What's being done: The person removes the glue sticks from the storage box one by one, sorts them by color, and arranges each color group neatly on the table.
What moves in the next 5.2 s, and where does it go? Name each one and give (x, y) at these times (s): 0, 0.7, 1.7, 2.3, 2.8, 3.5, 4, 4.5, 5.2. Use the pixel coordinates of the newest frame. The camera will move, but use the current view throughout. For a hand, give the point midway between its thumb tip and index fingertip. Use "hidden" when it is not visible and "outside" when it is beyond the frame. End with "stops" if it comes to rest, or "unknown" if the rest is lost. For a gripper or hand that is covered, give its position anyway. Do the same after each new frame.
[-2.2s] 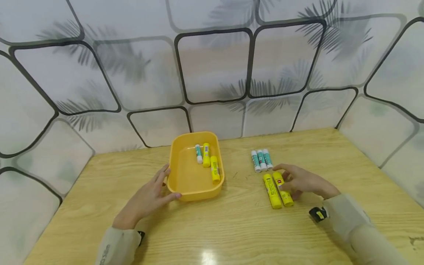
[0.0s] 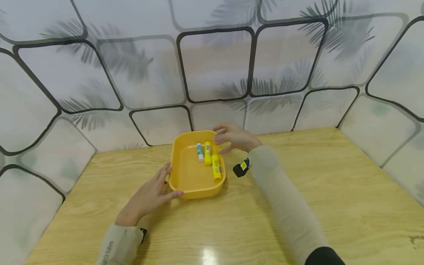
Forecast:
teal and white glue stick: (200, 152) (200, 152) (189, 155) (179, 159) (178, 156) (188, 150) (197, 147) (206, 145) (220, 143)
right hand: (213, 134) (198, 139) (184, 147) (177, 151) (176, 152) (187, 146) (194, 143) (204, 140) (218, 138)

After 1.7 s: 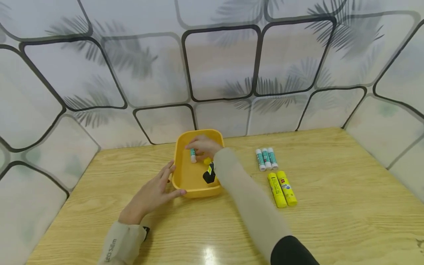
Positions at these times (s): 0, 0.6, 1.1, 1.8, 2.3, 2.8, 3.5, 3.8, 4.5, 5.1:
teal and white glue stick: (193, 154) (183, 158) (181, 155) (192, 149) (200, 147) (210, 144) (224, 143) (230, 144) (244, 149) (253, 157)
right hand: (187, 146) (180, 150) (180, 151) (190, 145) (198, 142) (208, 139) (222, 137) (228, 138) (242, 143) (251, 151)

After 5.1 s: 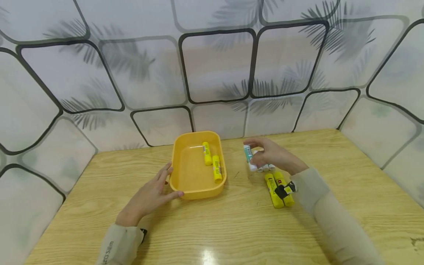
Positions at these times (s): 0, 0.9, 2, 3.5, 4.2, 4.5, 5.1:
teal and white glue stick: (250, 158) (268, 166) (289, 175) (290, 175) (280, 159) (276, 159) (276, 160)
right hand: (248, 152) (264, 161) (284, 169) (285, 171) (274, 156) (274, 151) (255, 125)

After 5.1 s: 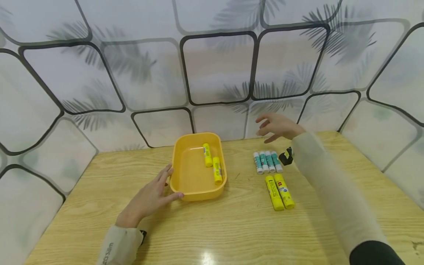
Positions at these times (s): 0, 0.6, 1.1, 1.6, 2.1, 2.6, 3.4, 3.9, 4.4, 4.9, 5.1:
yellow glue stick: (207, 155) (207, 155) (207, 155) (207, 155) (207, 155) (199, 157) (183, 163) (180, 164) (187, 157) (195, 152) (198, 151)
right hand: (256, 127) (229, 127) (212, 133) (202, 139) (199, 144) (193, 152) (182, 155) (179, 157) (185, 151) (192, 145) (195, 143)

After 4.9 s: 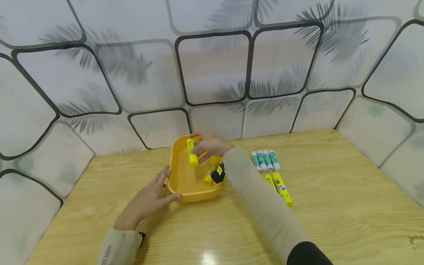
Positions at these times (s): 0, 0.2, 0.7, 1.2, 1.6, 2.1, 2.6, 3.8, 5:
yellow glue stick: (192, 152) (195, 151) (207, 149) (217, 148) (220, 150) (231, 151) (244, 154) (270, 163) (291, 173)
right hand: (190, 146) (192, 144) (205, 141) (214, 139) (218, 141) (228, 142) (241, 146) (267, 154) (286, 164)

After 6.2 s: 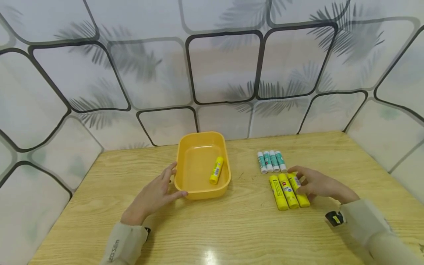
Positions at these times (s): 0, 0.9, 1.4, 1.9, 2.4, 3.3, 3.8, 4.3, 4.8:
yellow glue stick: (217, 170) (217, 170) (217, 170) (217, 170) (217, 170) (217, 170) (217, 170) (202, 165) (189, 162)
right hand: (292, 182) (288, 152) (262, 135) (240, 134) (223, 134) (203, 145) (199, 153) (200, 147) (190, 151)

